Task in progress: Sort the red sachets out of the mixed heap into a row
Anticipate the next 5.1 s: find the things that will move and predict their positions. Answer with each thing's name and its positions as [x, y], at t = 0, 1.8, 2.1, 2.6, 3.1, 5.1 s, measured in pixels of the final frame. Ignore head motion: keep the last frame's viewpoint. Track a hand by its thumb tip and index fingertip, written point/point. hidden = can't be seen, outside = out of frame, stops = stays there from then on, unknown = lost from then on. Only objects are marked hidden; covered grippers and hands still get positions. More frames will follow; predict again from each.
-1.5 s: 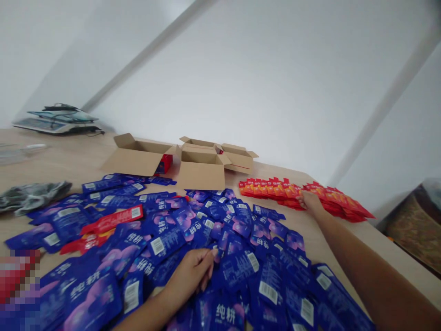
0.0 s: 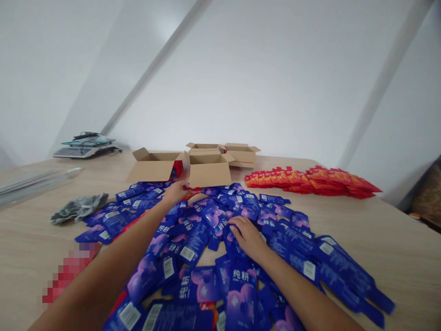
red sachet: [136, 222] [136, 222] [136, 222] [140, 225] [156, 204] [318, 177]
left hand: [193, 191]/[190, 192] [238, 226]/[237, 233] [231, 221]/[232, 224] [146, 230]/[148, 223] [158, 208]/[163, 204] [224, 217]/[223, 223]

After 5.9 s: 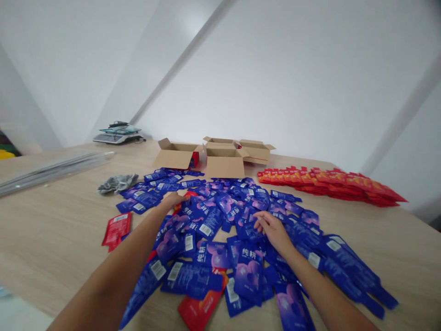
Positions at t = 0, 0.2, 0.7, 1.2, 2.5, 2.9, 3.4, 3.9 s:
red sachet: [186, 195] [189, 191] [247, 211] [249, 201] [313, 176] hidden hidden hidden
red sachet: [201, 307] [201, 307] [201, 307] [201, 307] [201, 307] [201, 307] [201, 307] [201, 288]
red sachet: [151, 257] [151, 257] [151, 257] [151, 257] [151, 257] [151, 257] [136, 268] [126, 277]
heap of blue sachets: [227, 230] [227, 230] [227, 230] [227, 230] [227, 230] [227, 230] [233, 227] [238, 215]
right hand: [258, 217]/[254, 218] [258, 217]/[253, 219] [254, 210]/[253, 208] [264, 203]/[261, 210] [308, 177]/[305, 176] [248, 253]/[238, 238] [237, 238]/[230, 227] [211, 285]/[205, 257]

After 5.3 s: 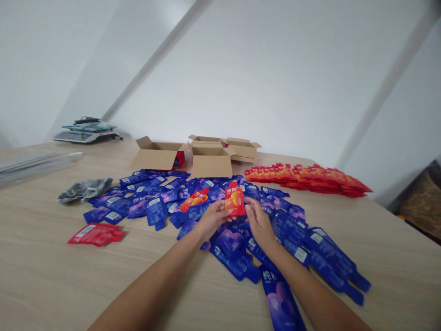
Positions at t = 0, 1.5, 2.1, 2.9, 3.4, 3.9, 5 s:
red sachet: [234, 200] [301, 173] hidden hidden hidden hidden hidden
red sachet: [195, 200] [195, 200] [194, 192] [239, 193] [311, 169] hidden hidden
left hand: [235, 212]/[234, 206] [224, 202]/[224, 204] [195, 190]/[190, 196] [235, 207]/[232, 217] [230, 209]/[229, 223] [229, 208]/[229, 222] [161, 232]/[167, 216]
right hand: [247, 208]/[245, 201] [293, 172]/[292, 172] [234, 213]/[232, 212] [250, 196]/[251, 203] [303, 163]/[302, 168] [291, 175]/[288, 175] [247, 220]/[240, 220]

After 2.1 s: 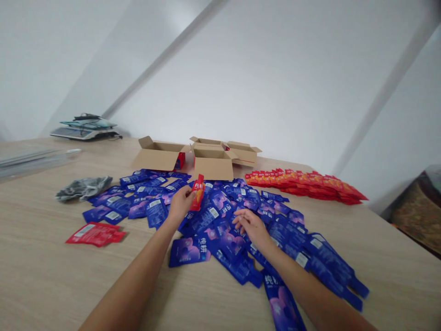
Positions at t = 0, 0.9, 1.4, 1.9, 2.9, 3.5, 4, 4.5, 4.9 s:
red sachet: [197, 194] [243, 197] [311, 175] hidden hidden hidden hidden hidden hidden
red sachet: [96, 234] [96, 234] [96, 234] [96, 234] hidden [237, 230] [238, 216] [239, 209] [318, 177]
left hand: [198, 192]/[194, 198] [239, 211]/[236, 220] [233, 212]/[231, 227] [232, 212]/[232, 225] [163, 234]/[168, 218] [245, 223]/[240, 219] [241, 205]/[240, 218] [251, 216]/[245, 228] [249, 214]/[243, 237]
right hand: [238, 216]/[235, 216] [254, 200]/[253, 207] [303, 170]/[302, 174] [292, 181]/[289, 181] [250, 224]/[242, 224] [252, 220]/[248, 224] [252, 215]/[251, 227] [251, 211]/[249, 223] [316, 179]/[314, 187]

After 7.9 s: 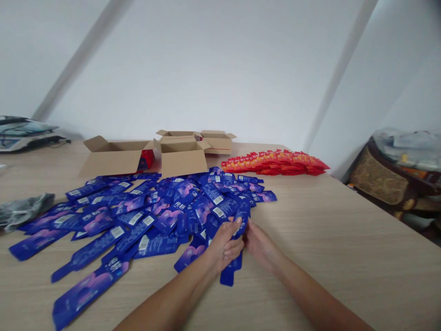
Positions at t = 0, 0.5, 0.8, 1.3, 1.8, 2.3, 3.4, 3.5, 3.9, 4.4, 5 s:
blue sachet: [240, 222] [250, 218] [249, 223] [282, 225] [323, 197] [354, 204] [358, 198] [358, 198] [358, 198] [346, 198] [293, 207]
blue sachet: hidden hidden hidden hidden hidden hidden [243, 222] [245, 223] [246, 225] [252, 231] [251, 232]
left hand: [239, 218]/[237, 233] [245, 219]/[249, 243] [257, 236]/[250, 254] [263, 248]/[258, 273] [262, 244]/[256, 269] [263, 246]/[256, 269] [262, 241]/[260, 256] [261, 241]/[259, 255] [261, 238]/[256, 258] [264, 245]/[260, 269] [262, 246]/[263, 261]
right hand: [247, 219]/[232, 220] [253, 214]/[248, 215] [255, 216]/[249, 223] [285, 221]/[285, 215] [329, 204]/[326, 197] [325, 195]/[331, 186] [251, 213]/[248, 217] [251, 213]/[247, 218] [265, 204]/[258, 212] [333, 198]/[338, 199] [290, 213]/[301, 207]

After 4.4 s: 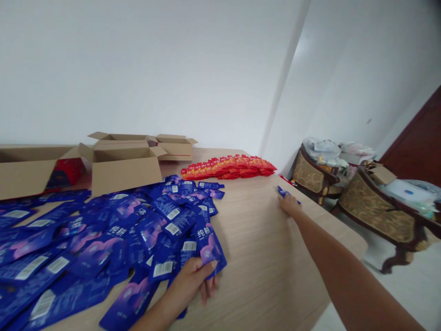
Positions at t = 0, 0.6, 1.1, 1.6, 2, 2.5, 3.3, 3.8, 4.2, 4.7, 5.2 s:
blue sachet: [288, 196] [249, 211] [225, 230] [201, 236] [180, 267] [176, 300] [199, 258] [272, 213] [267, 206] [283, 205] [279, 206]
blue sachet: [208, 246] [197, 263] [190, 261] [187, 256] [160, 282] [151, 317] [177, 276] [267, 217] [263, 210] [272, 209] [273, 209]
left hand: [219, 261]/[217, 288] [217, 262]/[220, 278] [216, 259]/[218, 278] [204, 255]/[206, 263] [191, 231]/[193, 234] [183, 227]/[183, 225] [174, 216]/[186, 230] [210, 250]/[209, 262] [209, 251]/[208, 264] [210, 251]/[209, 264] [209, 256]/[209, 269]
right hand: [280, 197]/[283, 197] [248, 216]/[257, 209] [223, 227]/[223, 222] [202, 246]/[213, 221] [187, 273]/[199, 227] [197, 267]/[186, 252] [215, 230]/[208, 223] [270, 206]/[271, 210] [266, 212]/[265, 204] [268, 202]/[268, 191] [203, 194]/[204, 188]

